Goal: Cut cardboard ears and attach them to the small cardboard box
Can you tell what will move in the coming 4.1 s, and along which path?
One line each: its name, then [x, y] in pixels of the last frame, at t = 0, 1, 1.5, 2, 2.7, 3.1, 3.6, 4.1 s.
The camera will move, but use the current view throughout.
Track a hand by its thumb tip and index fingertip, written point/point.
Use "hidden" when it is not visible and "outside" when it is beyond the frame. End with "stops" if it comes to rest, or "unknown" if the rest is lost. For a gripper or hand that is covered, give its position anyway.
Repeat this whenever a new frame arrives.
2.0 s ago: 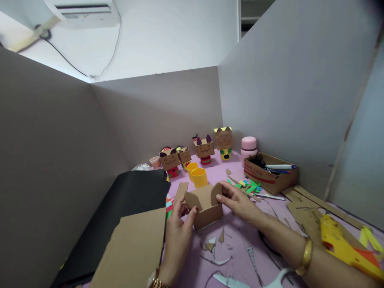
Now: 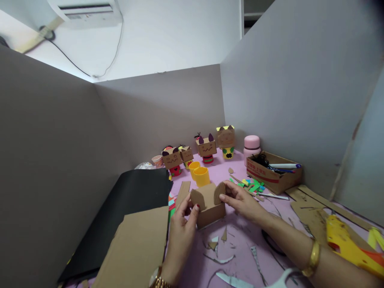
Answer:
left hand: [198, 205]/[196, 194] [198, 206]/[192, 189] [197, 206]/[191, 189] [196, 205]/[190, 191] [196, 206]/[188, 191] [195, 205]/[185, 191] [200, 206]/[200, 209] [199, 205]/[201, 208]
right hand: [219, 196]/[215, 192] [217, 198]/[209, 183] [218, 198]/[211, 178] [218, 198]/[212, 178] [218, 197]/[210, 181] [217, 196]/[212, 180] [217, 197]/[212, 186] [217, 198]/[212, 183]

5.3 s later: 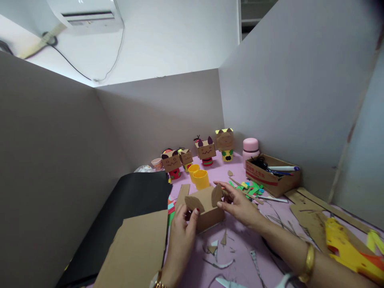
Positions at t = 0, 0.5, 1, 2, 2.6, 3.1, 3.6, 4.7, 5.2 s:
leaf-shaped cardboard ear: [194, 204] [194, 204] [194, 203] [178, 207] hidden hidden hidden hidden hidden
leaf-shaped cardboard ear: [217, 195] [216, 196] [216, 196] [228, 189] [256, 277] [256, 283] [256, 283] hidden hidden
black-handled scissors: [269, 239] [269, 239] [269, 239] [269, 239] [269, 239] [262, 230] [265, 220] [242, 218] [251, 198]
left hand: [198, 209]/[200, 204] [197, 208]/[199, 204] [197, 209]/[199, 208] [183, 211]/[184, 208] unknown
right hand: [217, 204]/[213, 183] [218, 203]/[211, 186] [218, 204]/[210, 188] [228, 196]/[222, 180] [264, 275]/[254, 270] [274, 243]/[262, 232] [267, 226]/[262, 216] [253, 237]/[235, 232] [244, 198]/[237, 206]

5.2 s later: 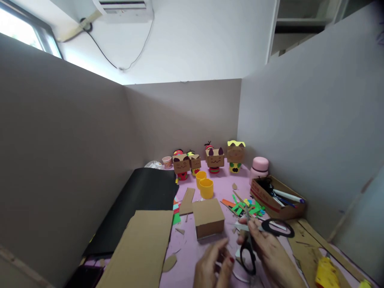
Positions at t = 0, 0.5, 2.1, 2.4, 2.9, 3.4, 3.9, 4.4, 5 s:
small cardboard box: [208, 218] [209, 216] [226, 250] [223, 249] [204, 234] [204, 235] [201, 233] [184, 229] [207, 240]
black-handled scissors: [255, 229] [264, 226] [252, 229] [249, 227] [246, 228] [241, 237] [241, 238] [235, 240] [250, 222]
left hand: [220, 250]/[220, 237] [209, 232]/[191, 199] [200, 236]/[203, 219] [208, 248]/[199, 217] [199, 243]/[182, 218] [201, 248]/[182, 217] [201, 242]/[179, 218] [177, 229]/[161, 219] [203, 254]/[188, 218]
right hand: [247, 223]/[239, 225] [253, 221]/[254, 228] [245, 223]/[240, 214] [242, 222]/[237, 214] [249, 234]/[234, 216] [248, 232]/[233, 228] [247, 233]/[234, 228] [226, 236]/[218, 229] [244, 220]/[242, 218]

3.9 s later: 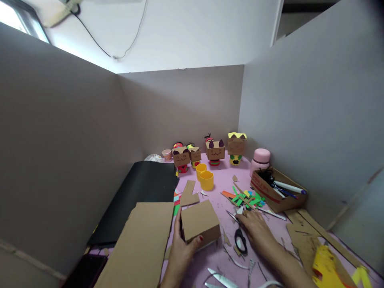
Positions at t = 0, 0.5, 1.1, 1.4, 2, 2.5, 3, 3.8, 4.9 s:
small cardboard box: [200, 224] [184, 220] [206, 231] [209, 231] [208, 232] [208, 236] [204, 234] stops
black-handled scissors: [241, 229] [234, 230] [251, 214] [257, 209] [242, 216] [236, 241] [234, 244] [228, 243] [223, 242]
left hand: [201, 234]/[179, 210] [177, 221]/[161, 211] [203, 245]/[188, 210] [202, 249]/[185, 210] [210, 249]/[188, 212] [210, 260]/[189, 217] [210, 254]/[184, 213] [209, 253]/[188, 215] [211, 252]/[190, 213]
right hand: [247, 223]/[233, 218] [226, 227]/[218, 220] [243, 211]/[241, 210] [247, 209]/[245, 214] [240, 217]/[239, 223] [240, 237]/[238, 243] [241, 232]/[237, 247] [236, 231]/[232, 243] [227, 228]/[231, 243]

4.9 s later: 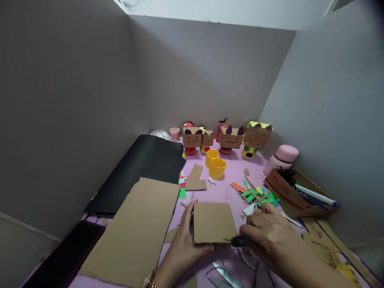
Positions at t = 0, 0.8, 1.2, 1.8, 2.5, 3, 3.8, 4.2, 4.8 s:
black-handled scissors: [238, 241] [246, 241] [250, 239] [249, 237] [248, 238] [248, 241] [246, 240] [244, 241] [248, 241]
right hand: [244, 226]/[247, 244] [254, 228]/[253, 244] [255, 229]/[252, 241] [253, 229]/[249, 240] [254, 232]/[251, 243] [255, 233]/[251, 244] [251, 234]/[247, 243] [251, 235]/[248, 245] [255, 233]/[253, 245]

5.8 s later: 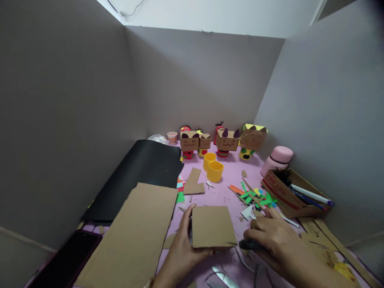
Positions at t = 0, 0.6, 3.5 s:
black-handled scissors: [244, 244] [249, 242] [207, 240]
right hand: [251, 236]/[248, 248] [254, 235]/[249, 246] [218, 231]/[225, 243]

